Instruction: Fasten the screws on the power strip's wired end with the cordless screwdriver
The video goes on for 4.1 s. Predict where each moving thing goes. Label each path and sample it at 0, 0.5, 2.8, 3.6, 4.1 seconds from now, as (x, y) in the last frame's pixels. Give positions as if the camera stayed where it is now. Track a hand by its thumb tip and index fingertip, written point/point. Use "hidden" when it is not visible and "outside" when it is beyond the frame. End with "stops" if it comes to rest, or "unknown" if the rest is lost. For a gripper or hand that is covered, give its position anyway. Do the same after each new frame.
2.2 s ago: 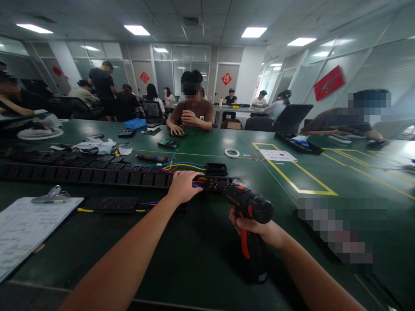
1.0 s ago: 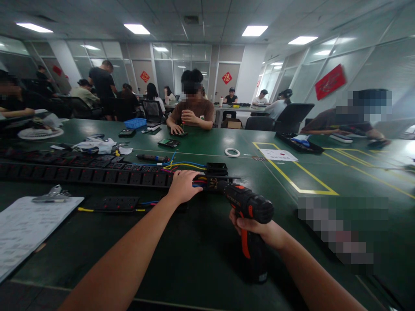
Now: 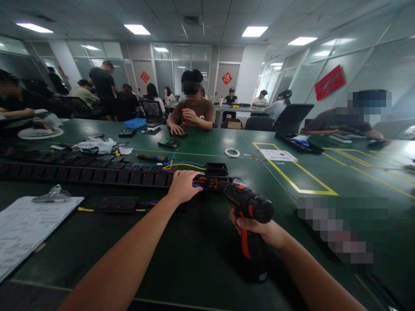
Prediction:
right hand: (236, 221)/(234, 219) (236, 221)/(234, 220) (238, 221)/(235, 221) (238, 222)/(234, 222) (242, 220)/(225, 211)

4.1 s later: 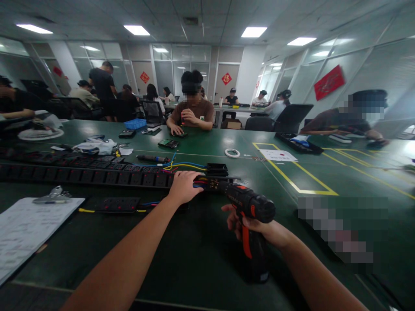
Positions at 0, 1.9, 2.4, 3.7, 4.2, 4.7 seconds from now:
right hand: (242, 221)/(225, 212) (238, 220)/(236, 220) stops

